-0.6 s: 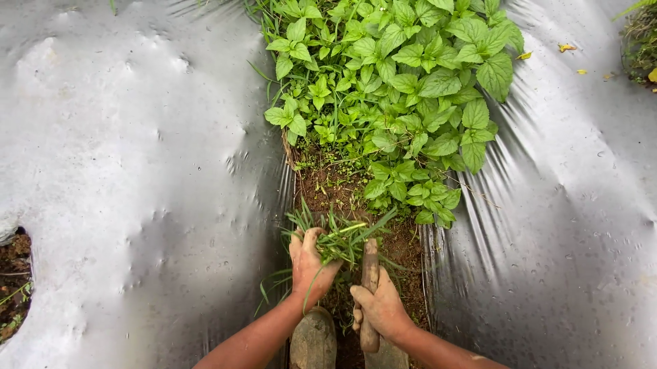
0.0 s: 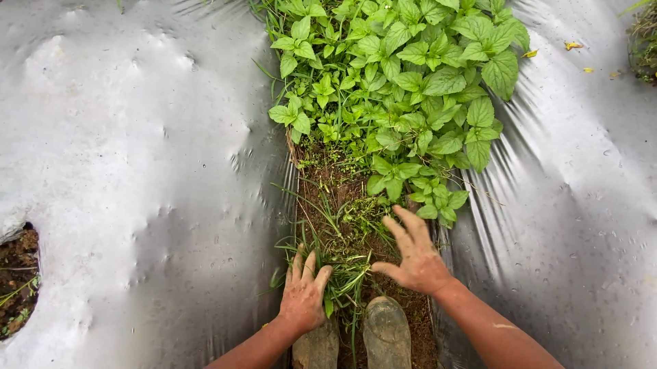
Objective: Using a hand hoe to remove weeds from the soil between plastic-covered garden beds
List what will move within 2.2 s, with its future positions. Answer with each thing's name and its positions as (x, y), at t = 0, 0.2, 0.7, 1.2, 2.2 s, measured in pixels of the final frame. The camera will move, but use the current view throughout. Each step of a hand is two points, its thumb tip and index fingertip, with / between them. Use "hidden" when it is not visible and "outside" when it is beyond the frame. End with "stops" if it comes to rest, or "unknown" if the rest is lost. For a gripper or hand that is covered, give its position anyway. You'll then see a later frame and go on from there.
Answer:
bunch of grassy weeds: (337, 277) (334, 277) (327, 283) (317, 228) (327, 277)
left hand: (316, 307)/(329, 273) (309, 302)/(325, 269) (300, 300)/(317, 274) (329, 238)/(305, 209) (355, 300)/(320, 263)
right hand: (372, 266)/(383, 217) (346, 266)/(344, 205) (344, 330)/(323, 289) (343, 228)/(309, 195) (345, 312)/(332, 263)

